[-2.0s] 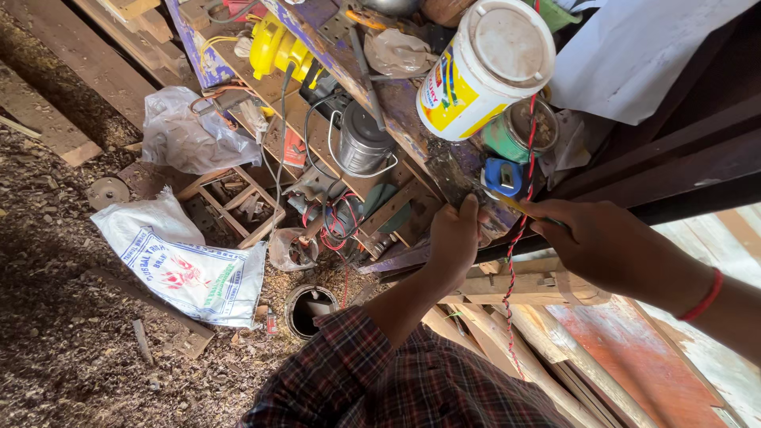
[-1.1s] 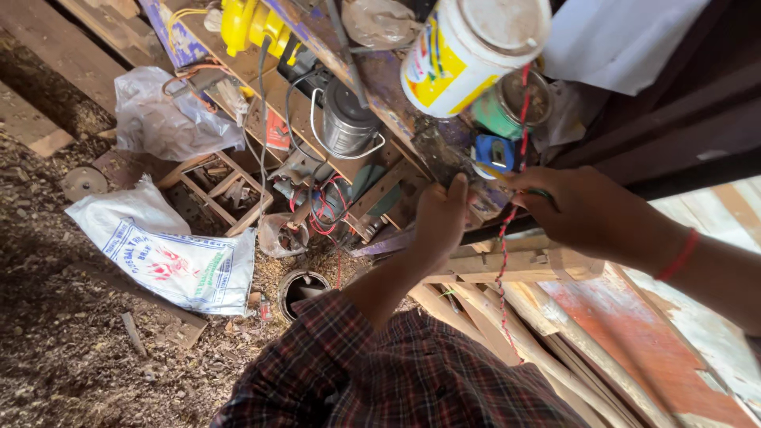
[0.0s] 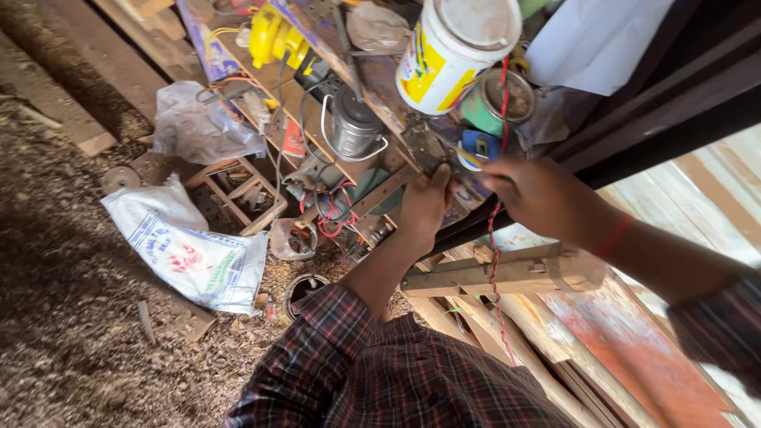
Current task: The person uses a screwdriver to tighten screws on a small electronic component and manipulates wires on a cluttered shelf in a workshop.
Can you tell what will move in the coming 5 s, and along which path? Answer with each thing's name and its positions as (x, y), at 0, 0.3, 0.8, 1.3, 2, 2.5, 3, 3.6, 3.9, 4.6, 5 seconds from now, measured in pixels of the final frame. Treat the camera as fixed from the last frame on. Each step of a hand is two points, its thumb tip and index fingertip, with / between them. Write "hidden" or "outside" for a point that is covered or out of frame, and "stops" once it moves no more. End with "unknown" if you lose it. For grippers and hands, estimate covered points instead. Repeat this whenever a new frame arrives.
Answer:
yellow screwdriver with green handle: (476, 162) (485, 177) (482, 169) (475, 168) (478, 170) (475, 169) (472, 163) (474, 159) (466, 161) (458, 150) (473, 187)
flat rusty metal plate: (426, 151) (428, 152) (431, 150) (428, 153) (430, 153) (435, 151) (429, 148) (432, 146) (432, 149) (439, 158) (415, 211)
left hand: (445, 167)/(456, 194) (449, 168)/(456, 194) (450, 170)/(456, 194) (449, 169)/(454, 194) (450, 168)/(454, 195) (453, 168)/(456, 194) (452, 164)/(456, 190) (454, 167)/(460, 193) (450, 163)/(457, 188) (458, 171)/(463, 198) (436, 235)/(436, 264)
right hand: (487, 185)/(484, 174) (506, 208)/(496, 187) (496, 194)/(494, 186) (486, 191)/(482, 180) (487, 192)/(481, 180) (492, 197)/(486, 178) (485, 186)/(483, 179) (485, 187)/(484, 176) (480, 192)/(478, 181) (468, 181)/(466, 163) (472, 231)/(464, 213)

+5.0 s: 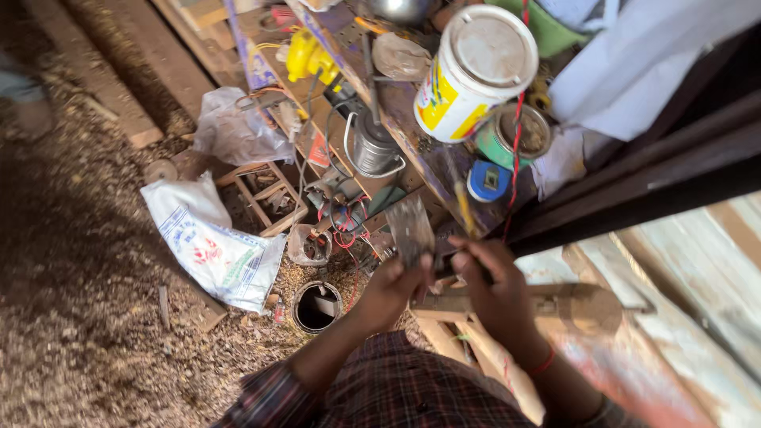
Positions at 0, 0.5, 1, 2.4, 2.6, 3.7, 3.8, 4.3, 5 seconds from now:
yellow screwdriver with green handle: (466, 216) (430, 228) (400, 257) (357, 232) (365, 228) (407, 212) (410, 211) (435, 208) (533, 207)
flat rusty metal plate: (411, 233) (435, 284) (425, 293) hidden hidden (407, 265) (407, 261) (425, 251) (468, 181)
left hand: (429, 259)/(427, 287) (401, 298)/(387, 276) (428, 310)/(410, 293) (381, 273)/(363, 250) (379, 252)/(364, 238) (418, 289)/(421, 277) (422, 286)/(426, 276) (438, 280)/(444, 274) (473, 192)/(466, 220)
right hand: (460, 259)/(455, 240) (445, 287)/(444, 285) (433, 304)/(425, 297) (345, 269)/(340, 260) (334, 258)/(330, 248) (424, 263)/(417, 258) (423, 264)/(417, 257) (439, 254)/(435, 248) (547, 247)/(547, 210)

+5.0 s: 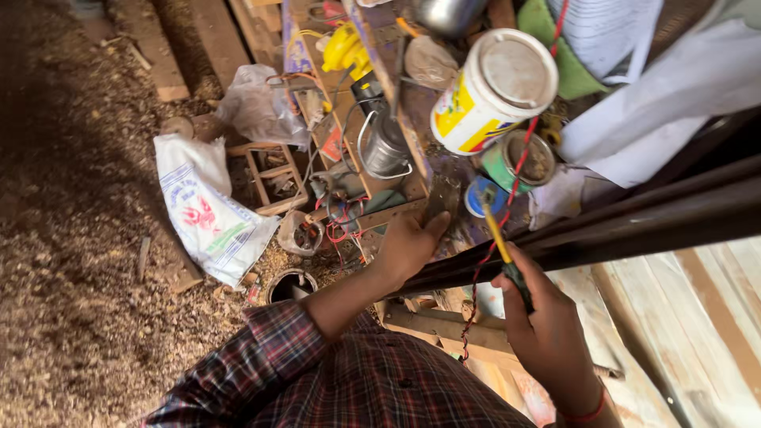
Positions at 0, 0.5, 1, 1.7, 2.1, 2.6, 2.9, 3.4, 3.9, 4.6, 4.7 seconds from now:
yellow screwdriver with green handle: (498, 239) (489, 233) (467, 214) (482, 229) (438, 237) (540, 231) (428, 249) (386, 253) (455, 245) (484, 248) (477, 253)
flat rusty metal plate: (444, 202) (444, 200) (440, 195) (416, 228) (416, 283) (337, 224) (331, 228) (328, 224) (382, 272) (419, 206) (425, 198)
left hand: (446, 213)/(435, 240) (449, 210)/(447, 228) (447, 207)/(450, 226) (409, 233)/(423, 267) (392, 277)/(382, 255) (322, 239)/(336, 249) (315, 247)/(325, 268) (298, 253)/(305, 276) (342, 270)/(343, 293) (423, 229)/(420, 250) (429, 217)/(428, 238)
right hand: (503, 282)/(511, 245) (496, 271)/(498, 242) (481, 267)/(478, 232) (466, 276)/(462, 255) (432, 290)/(439, 289) (485, 280)/(510, 242) (446, 301)/(446, 276) (403, 293)/(405, 267) (432, 282)/(424, 274) (465, 283)/(483, 256) (478, 285)/(488, 250)

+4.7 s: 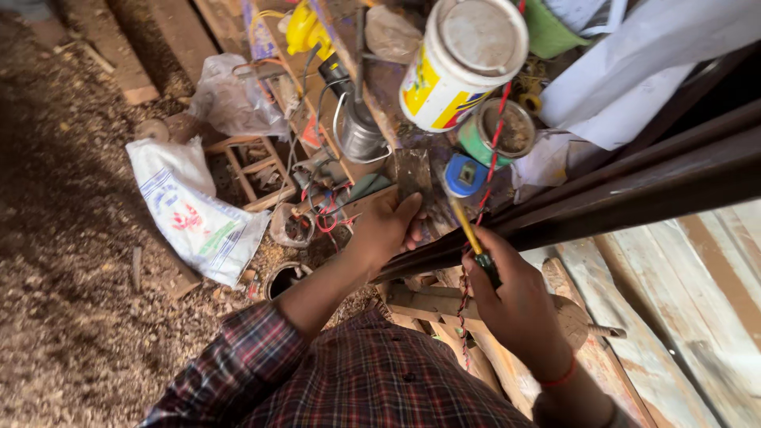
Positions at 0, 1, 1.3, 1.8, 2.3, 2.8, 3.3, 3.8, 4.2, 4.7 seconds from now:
yellow screwdriver with green handle: (467, 229) (448, 216) (446, 218) (451, 225) (444, 232) (450, 218) (451, 218) (446, 224) (445, 221) (443, 217)
left hand: (418, 195)/(419, 217) (427, 202)/(425, 221) (429, 207)/(422, 222) (430, 212)/(424, 218) (426, 216)/(427, 220) (419, 199)/(418, 203) stops
right hand: (470, 262)/(478, 226) (485, 278)/(461, 219) (489, 279)/(460, 220) (496, 285)/(462, 226) (491, 289)/(454, 230) (481, 264)/(465, 219) (477, 274)/(463, 224) (472, 277)/(453, 221) (483, 277)/(458, 224) (480, 270)/(459, 221)

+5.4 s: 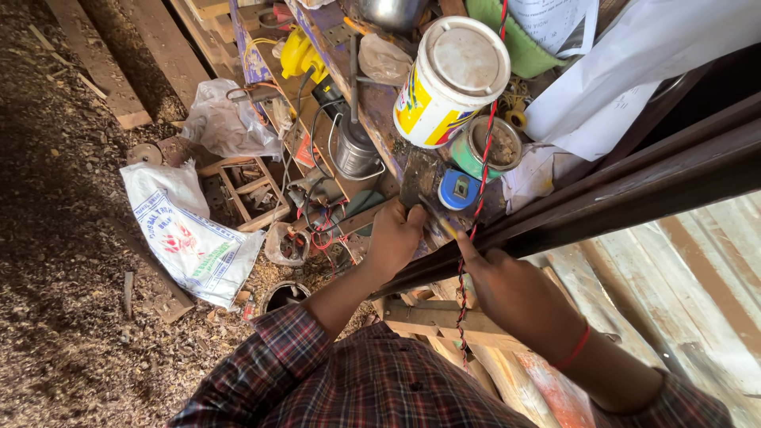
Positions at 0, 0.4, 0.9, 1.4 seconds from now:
right hand: (482, 281)/(461, 231) (468, 267)/(458, 224) (465, 271)/(456, 227) (470, 284)/(459, 237)

